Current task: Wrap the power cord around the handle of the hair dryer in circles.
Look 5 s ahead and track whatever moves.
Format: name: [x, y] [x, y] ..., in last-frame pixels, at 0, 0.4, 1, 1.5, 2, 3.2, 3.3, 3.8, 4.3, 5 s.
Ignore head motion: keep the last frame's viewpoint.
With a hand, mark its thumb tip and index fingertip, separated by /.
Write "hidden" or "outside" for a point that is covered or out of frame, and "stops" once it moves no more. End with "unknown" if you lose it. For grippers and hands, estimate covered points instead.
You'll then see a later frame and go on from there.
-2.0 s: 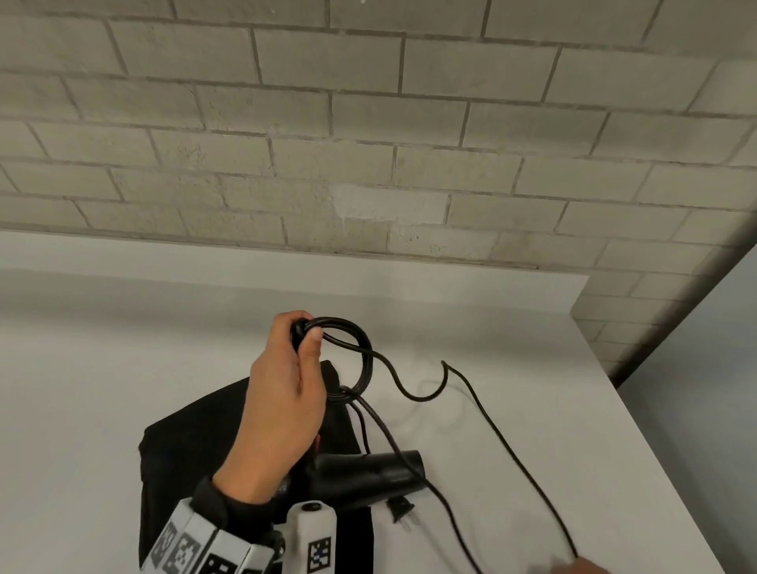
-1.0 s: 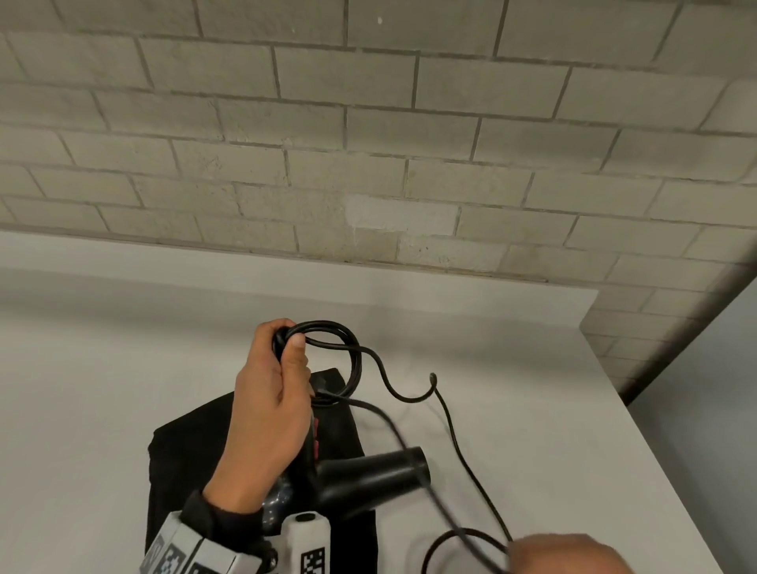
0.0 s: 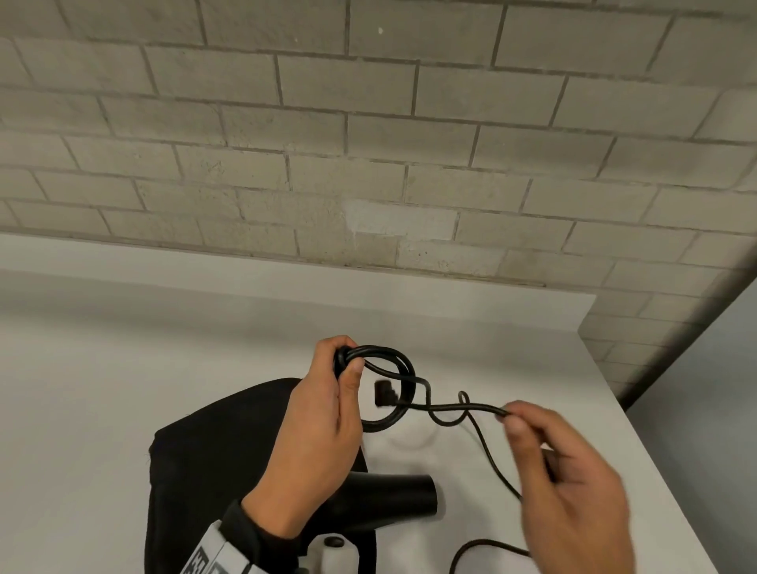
black power cord: [384, 381] [398, 383] [394, 392] [399, 396] [388, 411] [410, 409] [413, 409] [418, 413] [420, 414] [424, 417]
black hair dryer: [364, 502] [371, 503] [369, 506] [365, 511] [360, 519] [389, 514] [392, 515] [402, 513] [407, 509] [410, 509]
left hand: [363, 367]/[370, 357] [375, 368]/[380, 357] [375, 374]/[380, 364] [394, 395]/[386, 372] [406, 417]/[378, 375] [422, 415]/[427, 376] [421, 413]/[420, 369] [424, 428]/[424, 391] [415, 413]/[420, 389] [419, 410]/[421, 390]
right hand: [498, 416]/[500, 415] [566, 458]/[555, 476] [415, 425]/[423, 385] [423, 380]/[411, 373] [403, 364]/[406, 383] [441, 357]/[433, 365] [441, 359]/[434, 369] [418, 361]/[416, 383] [434, 361]/[422, 391] [439, 374]/[440, 388]

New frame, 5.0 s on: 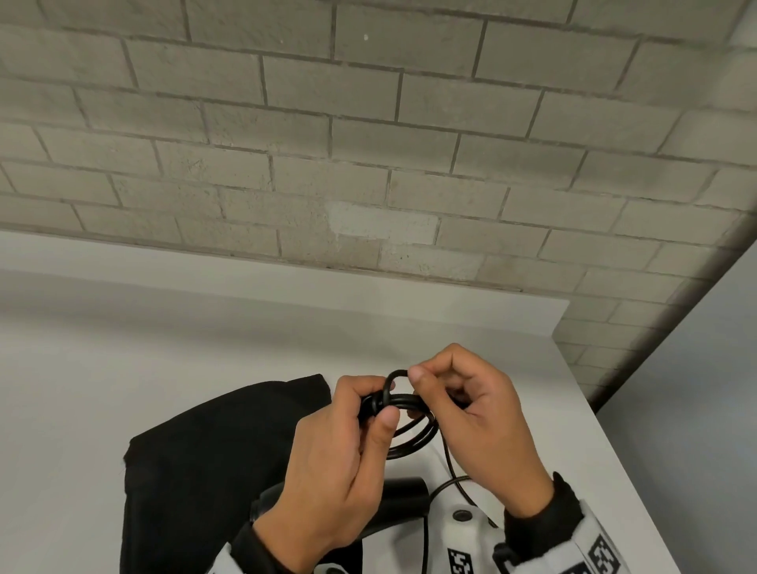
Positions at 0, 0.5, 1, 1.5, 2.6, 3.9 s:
black power cord: [400, 414] [394, 404] [396, 398] [389, 395] [393, 395] [388, 388]
black hair dryer: [383, 504] [375, 502] [373, 500] [368, 503] [365, 516] [356, 501]
left hand: [394, 407]/[397, 389] [383, 401]/[377, 361] [379, 391]/[388, 373] [380, 395]/[388, 376] [375, 381]/[377, 346] [363, 373]/[367, 350]
right hand: [415, 372]/[415, 387] [397, 403]/[393, 406] [391, 413]/[417, 387] [369, 437]/[389, 453] [449, 443]/[424, 433] [595, 500]/[564, 495]

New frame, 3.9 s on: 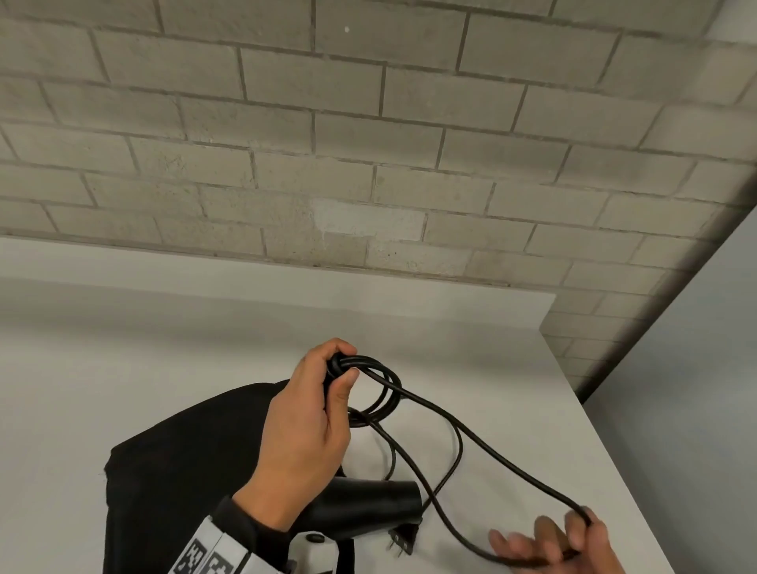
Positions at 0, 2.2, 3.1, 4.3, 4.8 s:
black power cord: [376, 388] [380, 394] [360, 376] [381, 415] [384, 418]
black hair dryer: [345, 505] [350, 524] [345, 513] [346, 544] [350, 548]
left hand: [350, 375]/[354, 351] [363, 377]/[364, 351] [339, 360]/[341, 337] [380, 400]/[389, 357] [384, 402]/[386, 370]
right hand: [583, 492]/[553, 489] [466, 544]/[470, 487] outside/[503, 559] [388, 386]/[377, 386] [377, 379]/[374, 376]

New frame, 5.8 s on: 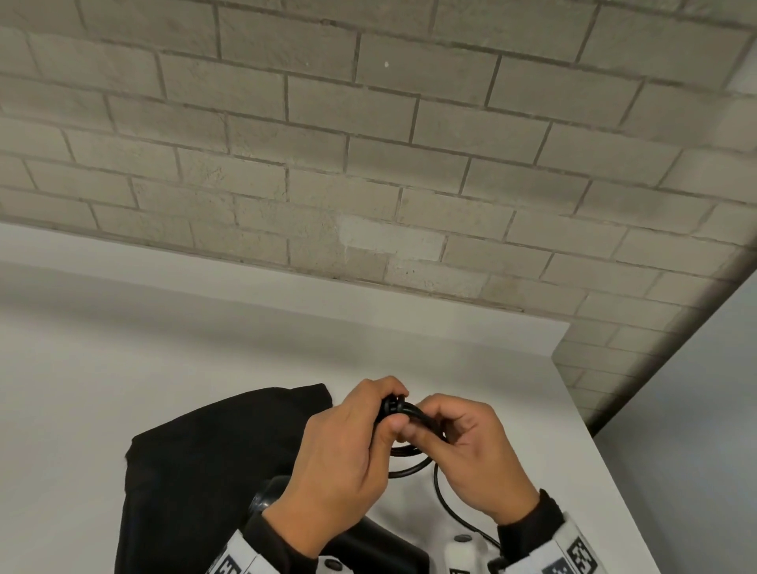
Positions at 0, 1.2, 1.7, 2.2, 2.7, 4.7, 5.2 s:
black power cord: [408, 428] [415, 431] [413, 421] [397, 408] [414, 420] [395, 406] [395, 402]
black hair dryer: [364, 548] [371, 544] [362, 543] [362, 531] [374, 533] [370, 529] [366, 530]
left hand: [403, 408]/[406, 388] [409, 410]/[413, 402] [406, 410]/[406, 392] [391, 392]/[386, 371] [403, 393]/[395, 375] [385, 379]/[384, 367] [389, 384]/[386, 367]
right hand: [399, 428]/[403, 433] [404, 426]/[387, 421] [405, 446]/[406, 414] [389, 488]/[403, 481] [488, 495]/[437, 482] [585, 553]/[603, 557] [392, 452]/[392, 419]

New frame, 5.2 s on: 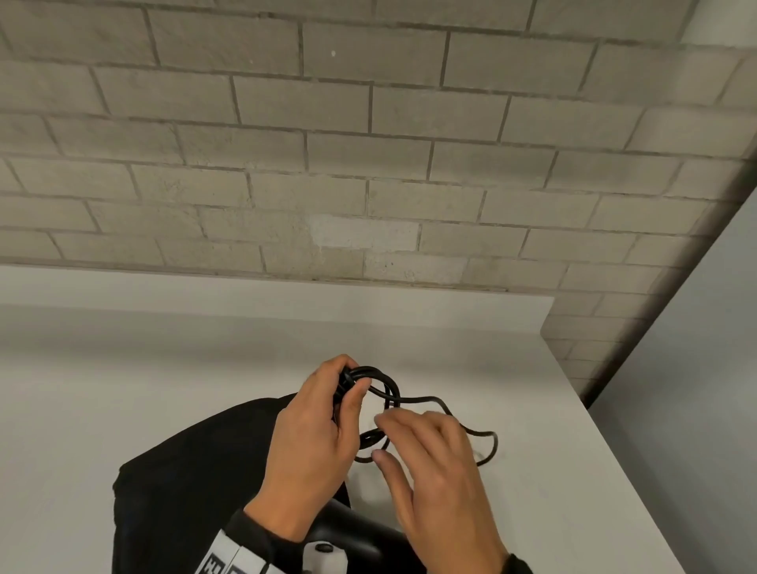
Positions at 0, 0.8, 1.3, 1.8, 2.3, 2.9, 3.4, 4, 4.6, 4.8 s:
black power cord: [374, 402] [372, 398] [367, 404] [361, 395] [384, 413] [387, 425] [390, 446] [392, 452] [399, 444] [398, 444]
black hair dryer: [352, 538] [355, 537] [344, 537] [351, 539] [360, 554] [337, 551] [321, 562] [322, 566] [330, 565] [329, 566]
left hand: [365, 385]/[361, 368] [357, 376]/[358, 361] [354, 385]/[352, 369] [342, 378]/[338, 359] [371, 394]/[371, 379] [377, 400]/[381, 388] [409, 456]/[388, 428] [391, 438]/[378, 423] [387, 423]/[391, 396] [388, 422]/[392, 408]
right hand: [376, 454]/[373, 420] [710, 567]/[617, 542] [359, 477]/[349, 481] [650, 497]/[624, 531] [448, 450]/[452, 403] [415, 412]/[399, 404] [376, 387]/[371, 384] [386, 400]/[397, 424] [390, 460]/[388, 459] [392, 456]/[388, 462]

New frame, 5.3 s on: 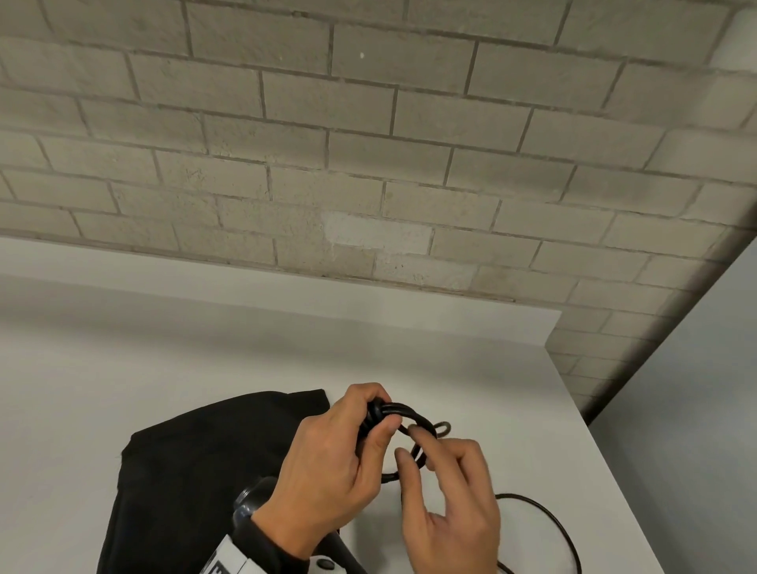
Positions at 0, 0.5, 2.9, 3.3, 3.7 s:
black power cord: [402, 433] [394, 429] [381, 404] [393, 409] [378, 404]
black hair dryer: [331, 550] [336, 553] [351, 549] [356, 548] [346, 536]
left hand: [396, 416]/[393, 402] [396, 416]/[389, 398] [372, 385]/[366, 372] [383, 392]/[376, 378] [368, 382]/[363, 370]
right hand: [397, 457]/[401, 436] [378, 481]/[405, 500] [584, 529]/[611, 545] [402, 476]/[407, 456] [399, 555]/[400, 541]

